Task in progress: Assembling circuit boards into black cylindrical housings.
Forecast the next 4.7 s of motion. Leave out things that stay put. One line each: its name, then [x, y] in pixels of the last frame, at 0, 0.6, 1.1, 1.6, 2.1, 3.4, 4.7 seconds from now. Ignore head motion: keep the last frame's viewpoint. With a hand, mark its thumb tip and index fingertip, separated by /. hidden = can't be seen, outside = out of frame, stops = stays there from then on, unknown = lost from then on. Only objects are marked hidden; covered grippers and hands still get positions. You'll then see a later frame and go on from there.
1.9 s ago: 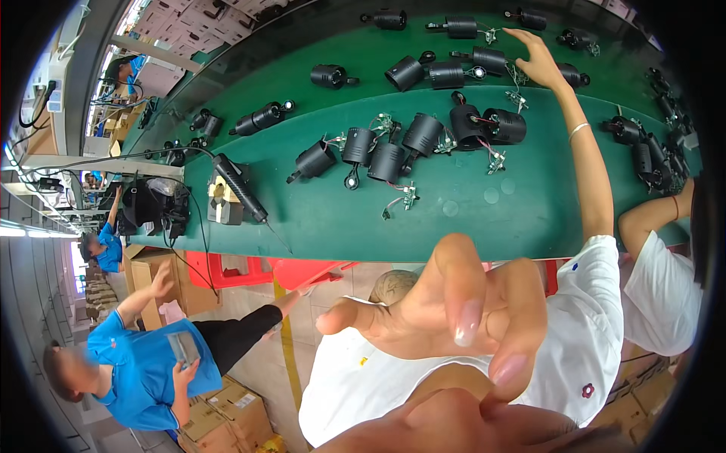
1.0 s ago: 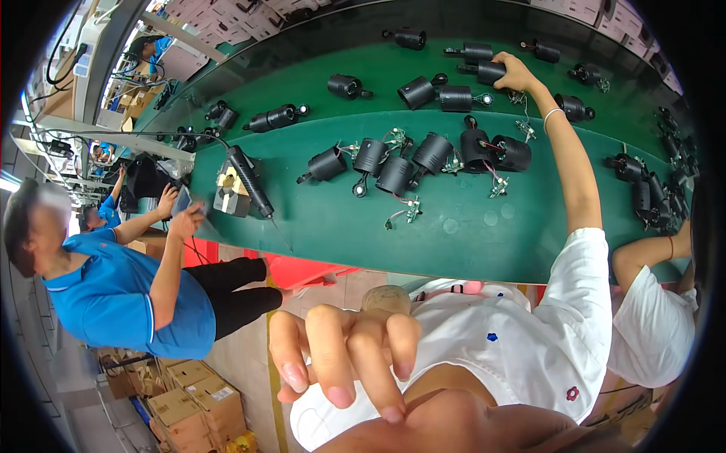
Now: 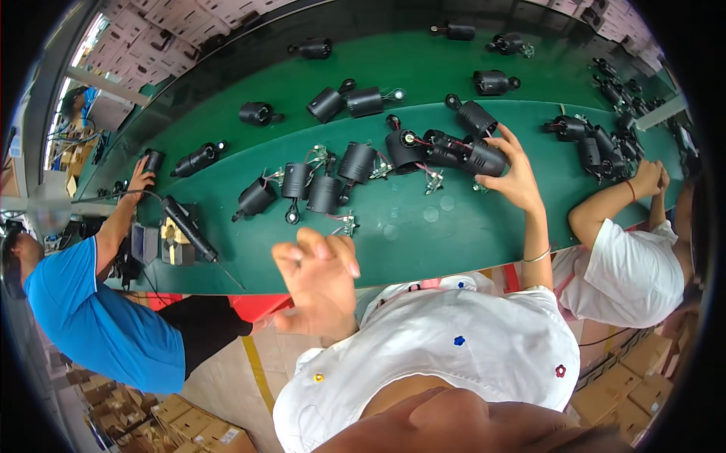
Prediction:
black cylindrical housing with wired circuit board: [485, 160] [431, 262] [389, 260] [393, 262] [403, 265] [406, 269] [407, 222]
left hand: [278, 322]/[293, 262] [418, 258]/[423, 218] [390, 282]/[398, 209] [402, 289]/[400, 216] [419, 286]/[398, 222] [423, 296]/[397, 203] [433, 242]/[405, 197]
right hand: [484, 177]/[487, 143] [453, 257]/[422, 243] [427, 225]/[414, 197] [435, 210]/[429, 213] [428, 214]/[450, 220] [421, 223]/[423, 214] [424, 221]/[419, 221]

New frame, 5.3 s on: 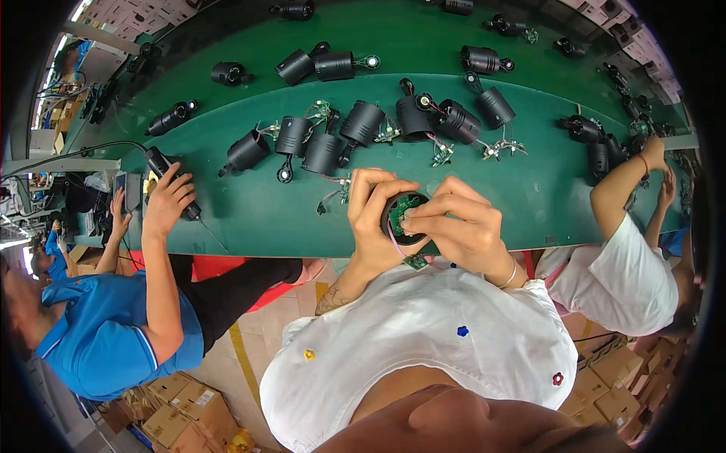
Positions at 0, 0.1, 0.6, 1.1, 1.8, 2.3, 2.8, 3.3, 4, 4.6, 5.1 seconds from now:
black cylindrical housing with wired circuit board: [405, 217] [406, 219] [407, 214] [387, 215] [386, 207] [387, 206] [381, 193] [384, 183] [375, 200] [384, 208] [384, 206]
left hand: [430, 218]/[417, 187] [428, 218]/[415, 187] [428, 215]/[418, 189] [413, 218]/[348, 156] [407, 211]/[348, 147] [412, 214]/[355, 143] [409, 206]/[355, 143] [406, 191]/[370, 150] [408, 200]/[373, 176] [396, 199]/[372, 182] [395, 194]/[375, 188]
right hand: [420, 230]/[409, 233] [418, 229]/[406, 232] [421, 219]/[412, 217] [393, 221]/[382, 187] [386, 219]/[375, 183] [387, 223]/[373, 185] [402, 226]/[391, 197] [404, 189]/[404, 180] [389, 208]/[385, 197] [373, 220]/[373, 217] [373, 224]/[379, 168]

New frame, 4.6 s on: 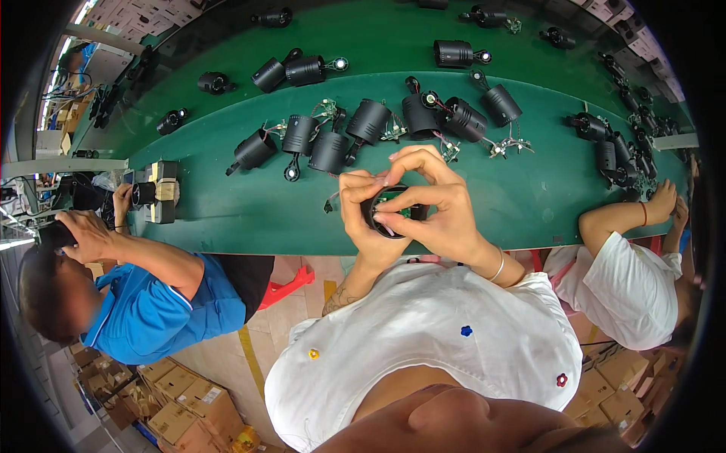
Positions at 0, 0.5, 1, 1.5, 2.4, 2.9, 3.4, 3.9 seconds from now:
black cylindrical housing with wired circuit board: [394, 211] [395, 209] [392, 206] [399, 202] [543, 64] stops
black cylindrical housing with wired circuit board: [489, 17] [489, 17] [489, 17] [489, 17] [481, 16] [469, 10] [446, 224] [410, 251]
left hand: [407, 201]/[382, 184] [406, 196]/[385, 190] [410, 204]/[377, 184] [415, 206]/[381, 182] [412, 199]/[401, 181] [399, 199]/[388, 182] [429, 226]/[404, 164] [403, 278]/[421, 209]
right hand: [383, 222]/[383, 219] [383, 226]/[389, 170] [389, 231]/[382, 162] [399, 220]/[388, 157] [515, 29]/[517, 15] [493, 9]/[492, 0] [459, 152]/[449, 142] [441, 177]/[439, 169]

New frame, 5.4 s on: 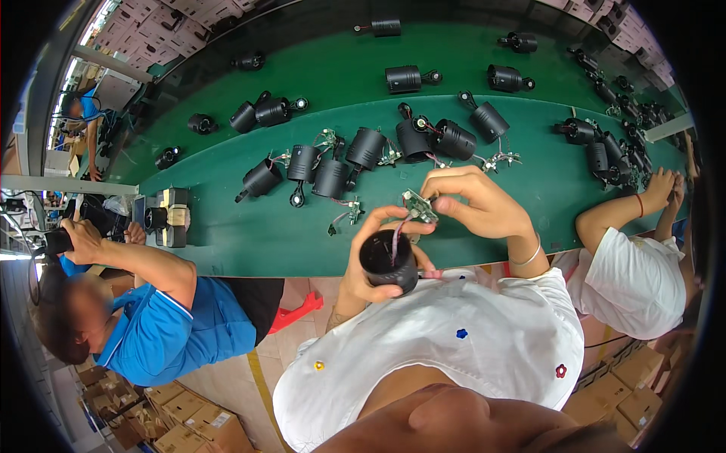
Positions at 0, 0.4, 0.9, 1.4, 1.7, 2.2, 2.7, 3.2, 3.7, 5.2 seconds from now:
black cylindrical housing with wired circuit board: [388, 262] [385, 261] [391, 264] [412, 231] [407, 240] [423, 225] [423, 216] [411, 223] [409, 222] [393, 221]
left hand: [408, 296]/[407, 211] [352, 271]/[414, 211] [377, 293]/[405, 205] [435, 261]/[393, 192] [436, 257]/[411, 191] [442, 258]/[416, 198] [452, 235]/[422, 181] [433, 221]/[416, 192] [419, 217]/[412, 193] [412, 219]/[371, 197]
right hand: [426, 206]/[448, 210] [431, 207]/[433, 200] [421, 209]/[426, 204] [437, 205]/[444, 200] [435, 212]/[441, 205] [441, 192]/[446, 187] [431, 214]/[435, 206] [421, 230]/[419, 229] [421, 225]/[416, 220] [401, 232]/[384, 198]

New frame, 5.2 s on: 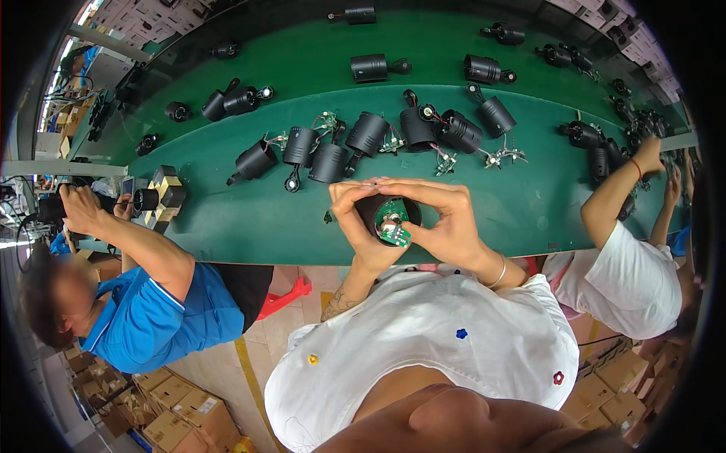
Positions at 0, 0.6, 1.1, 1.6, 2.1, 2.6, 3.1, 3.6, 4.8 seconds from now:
black cylindrical housing with wired circuit board: [390, 217] [404, 220] [396, 209] [396, 204] [392, 204] [400, 217] [395, 220] [387, 215] [419, 153]
left hand: [410, 213]/[367, 189] [420, 215]/[389, 190] [420, 214]/[380, 179] [413, 207]/[389, 179] [420, 207]/[391, 176] [410, 212]/[389, 199] [405, 210]/[379, 202] [397, 204]/[376, 201] [412, 209]/[394, 167]
right hand: [398, 228]/[381, 190] [414, 229]/[396, 190] [405, 221]/[394, 181] [404, 213]/[407, 193] [403, 212]/[404, 200] [398, 224]/[398, 221] [386, 232]/[393, 230] [378, 233]/[385, 177] [407, 172]/[459, 135]

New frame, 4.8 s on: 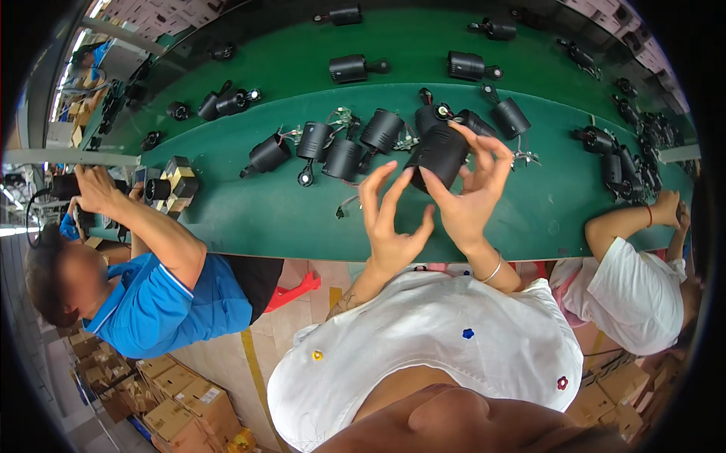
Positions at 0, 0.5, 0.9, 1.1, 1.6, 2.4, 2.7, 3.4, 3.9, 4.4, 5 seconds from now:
black cylindrical housing with wired circuit board: [509, 118] [509, 118] [509, 118] [509, 118] [509, 118] [502, 115] [522, 115] [529, 117] [440, 223] [396, 227] [407, 228]
black cylindrical housing with wired circuit board: [438, 157] [453, 167] [465, 161] [469, 155] [544, 57] [531, 57] stops
left hand: [428, 212]/[412, 170] [451, 238]/[445, 173] [464, 239]/[459, 167] [475, 239]/[463, 167] [475, 222]/[473, 183] [476, 221]/[475, 191] [479, 224]/[479, 196] [464, 221]/[463, 194] [444, 245]/[437, 177] [423, 229]/[396, 194] [422, 224]/[412, 197]
right hand: [425, 174]/[478, 140] [449, 168]/[498, 156] [473, 157]/[516, 154] [477, 154]/[517, 148] [539, 45]/[555, 35] [512, 127]/[520, 101] [529, 131]/[539, 116] [527, 146]/[549, 122] [452, 242]/[440, 201] [457, 190]/[448, 175] [445, 182]/[440, 180]

